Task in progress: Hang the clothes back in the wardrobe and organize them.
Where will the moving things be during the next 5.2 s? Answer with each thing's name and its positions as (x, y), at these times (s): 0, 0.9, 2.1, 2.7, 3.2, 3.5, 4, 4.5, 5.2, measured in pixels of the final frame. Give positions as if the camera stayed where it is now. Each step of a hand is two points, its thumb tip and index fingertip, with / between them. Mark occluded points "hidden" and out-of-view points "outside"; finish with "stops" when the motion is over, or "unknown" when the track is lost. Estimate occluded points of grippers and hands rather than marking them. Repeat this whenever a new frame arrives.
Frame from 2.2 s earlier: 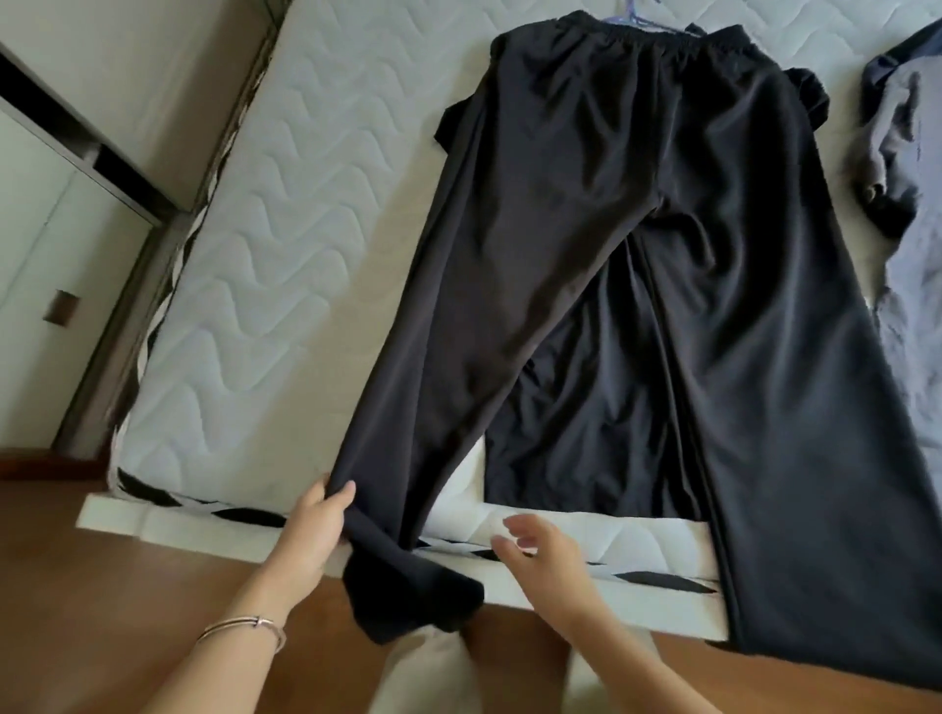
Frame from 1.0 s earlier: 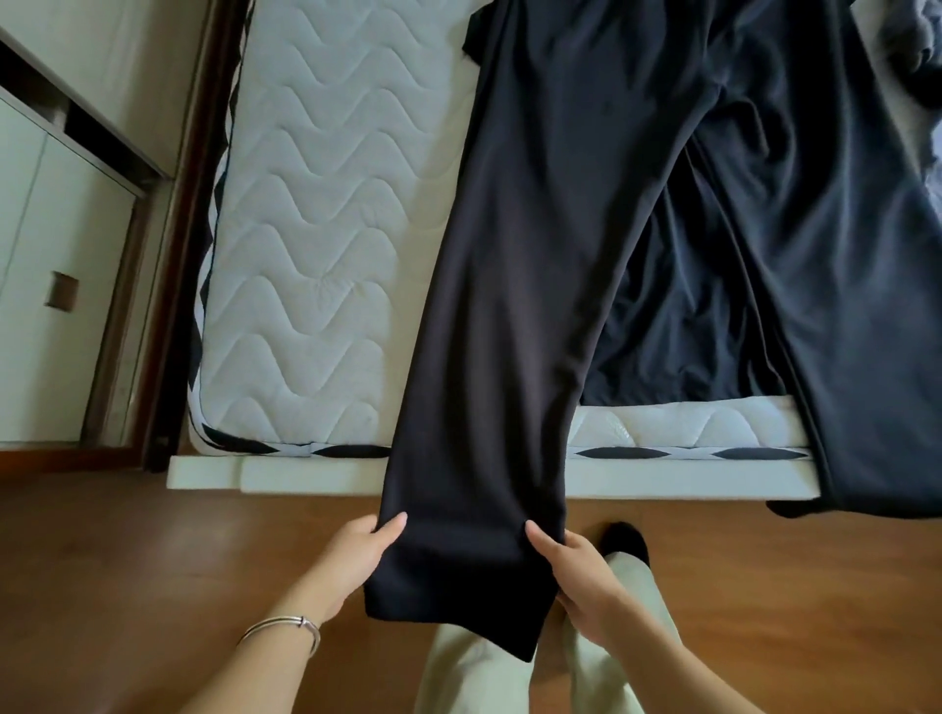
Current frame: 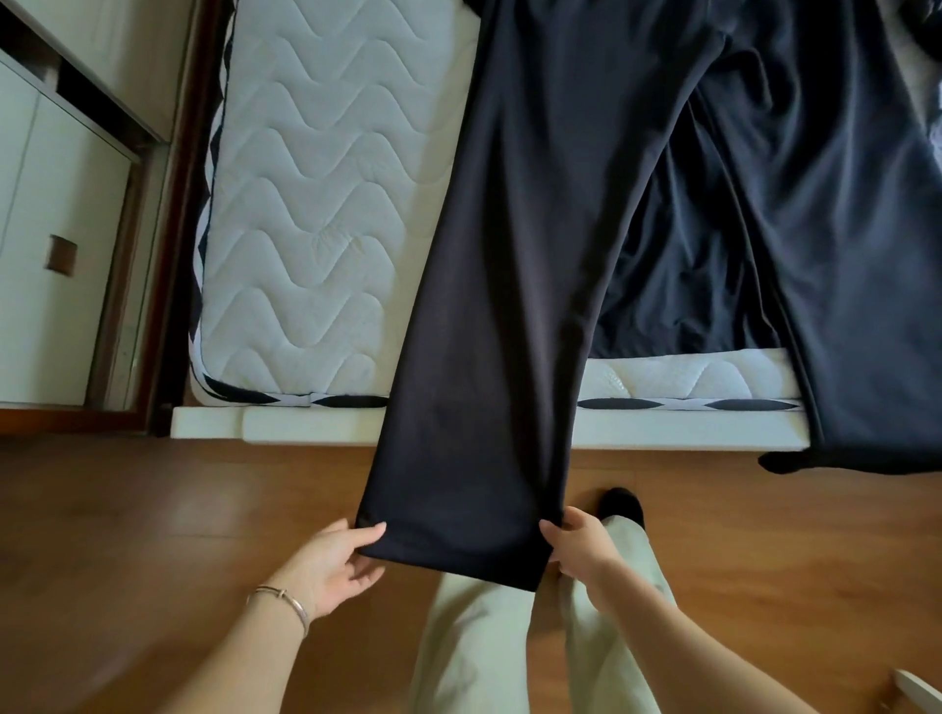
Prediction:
black trousers on purple hanger: (677, 118) (659, 114) (659, 114) (659, 114) (659, 114) (659, 114) (667, 90) (726, 17) hidden
left hand: (389, 533)/(378, 520) (822, 398)/(783, 376) (858, 544)/(869, 558) (706, 172)/(694, 160) (657, 73)/(639, 53) (656, 76)/(641, 58) (650, 96)/(638, 66) (662, 62)/(644, 55) unknown
right hand: (542, 521)/(534, 519) outside outside (850, 186)/(844, 164) outside outside outside outside unknown

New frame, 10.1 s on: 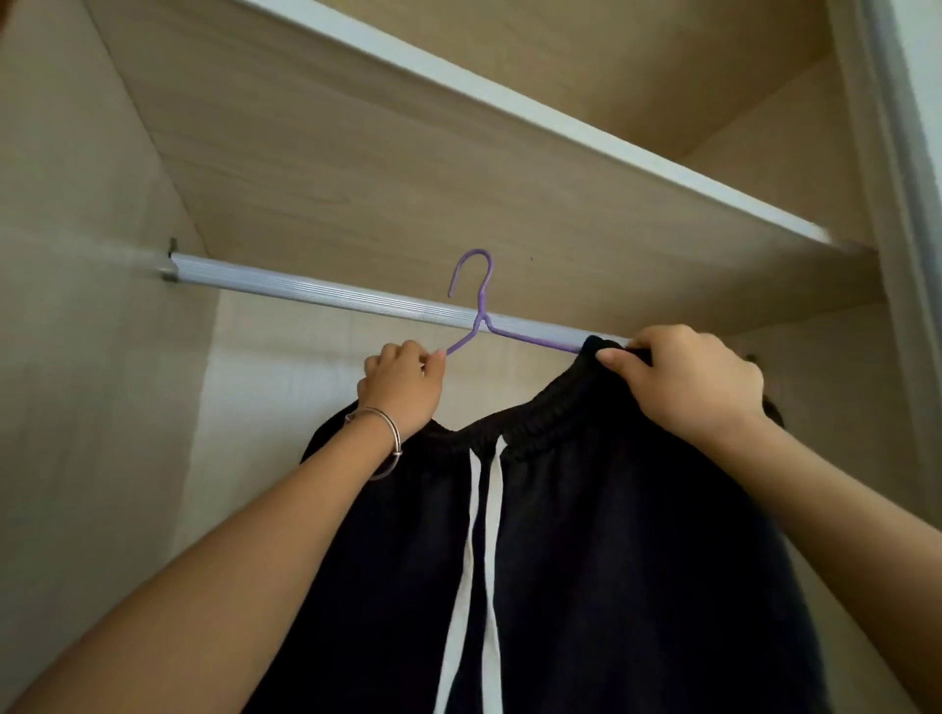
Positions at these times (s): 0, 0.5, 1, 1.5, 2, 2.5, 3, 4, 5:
black trousers on purple hanger: (552, 567) (470, 531) (326, 661) outside outside outside outside outside outside
left hand: (434, 345)/(428, 360) (421, 403)/(409, 407) (330, 455)/(354, 462) (235, 576)/(206, 486) outside/(113, 683) outside outside outside unknown
right hand: (602, 336)/(617, 358) (504, 324)/(514, 330) (356, 452)/(340, 451) (201, 421)/(204, 424) (130, 474)/(162, 477) (54, 475)/(79, 481) (67, 502)/(133, 520) (98, 531)/(151, 496) unknown

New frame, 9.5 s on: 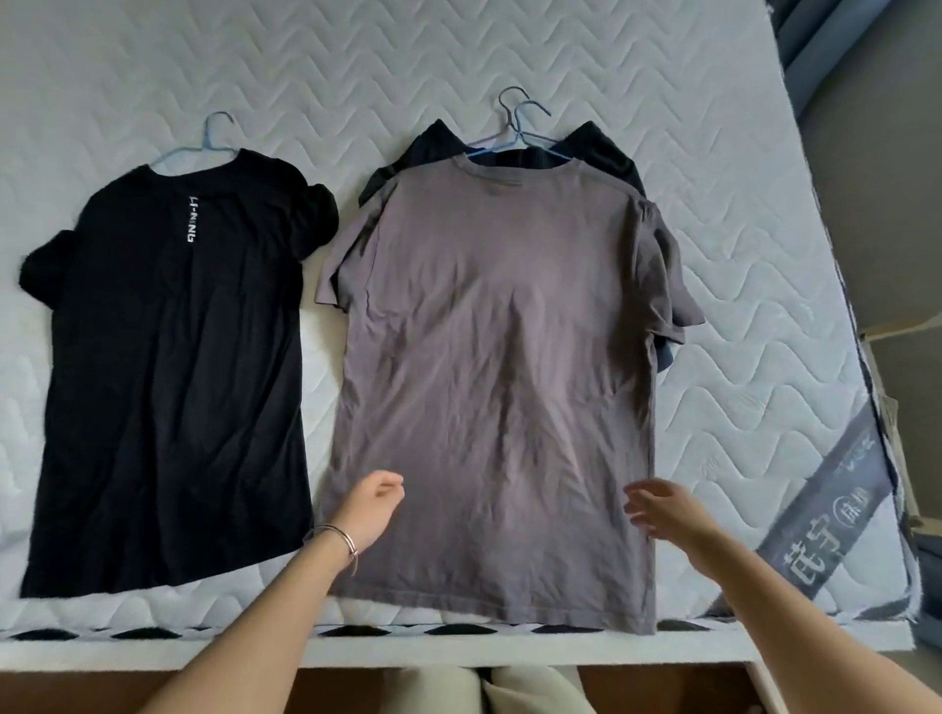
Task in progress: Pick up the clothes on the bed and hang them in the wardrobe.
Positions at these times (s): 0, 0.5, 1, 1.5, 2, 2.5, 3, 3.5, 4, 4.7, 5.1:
gray cat-print T-shirt on blue hanger: (500, 383) (500, 383) (512, 300) (520, 306) (433, 395) hidden hidden hidden hidden hidden hidden
left hand: (400, 492)/(407, 484) (487, 263)/(481, 251) (482, 270)/(483, 247) (506, 227)/(507, 222) outside unknown
right hand: (633, 499)/(619, 503) (560, 227)/(562, 217) (548, 151)/(557, 143) (552, 171)/(556, 186) (351, 56)/(324, 132) unknown

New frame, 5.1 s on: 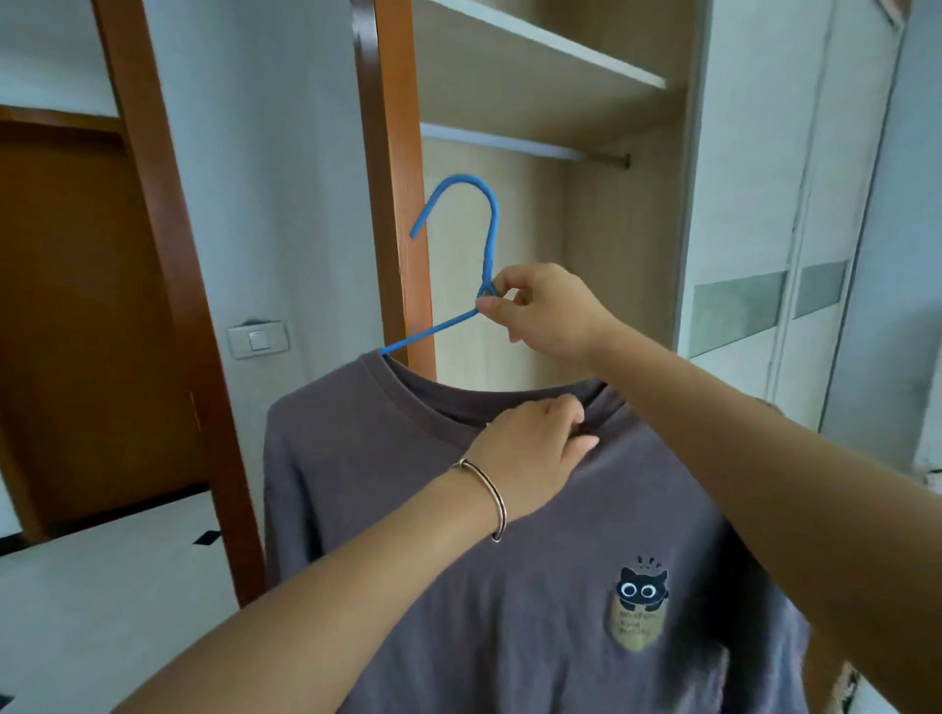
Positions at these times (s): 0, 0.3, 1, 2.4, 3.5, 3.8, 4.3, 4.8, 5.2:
gray cat-print T-shirt on blue hanger: (530, 574) (565, 498) (691, 453) (628, 371) (574, 264) (573, 255) (573, 276) (573, 289) (552, 304)
left hand: (597, 435)/(578, 422) (652, 427)/(627, 429) (689, 351)/(667, 361) (618, 248)/(614, 268) (542, 191)/(536, 176) (539, 189)/(531, 167) (540, 213)/(524, 192) (565, 276)/(548, 271) (581, 390)/(586, 384)
right hand: (476, 287)/(478, 299) (546, 278)/(546, 289) (686, 236)/(693, 248) (664, 269)/(673, 280) (599, 179)/(600, 181) (595, 164)/(599, 165) (582, 198)/(584, 198) (601, 250)/(603, 252) (578, 369)/(580, 363)

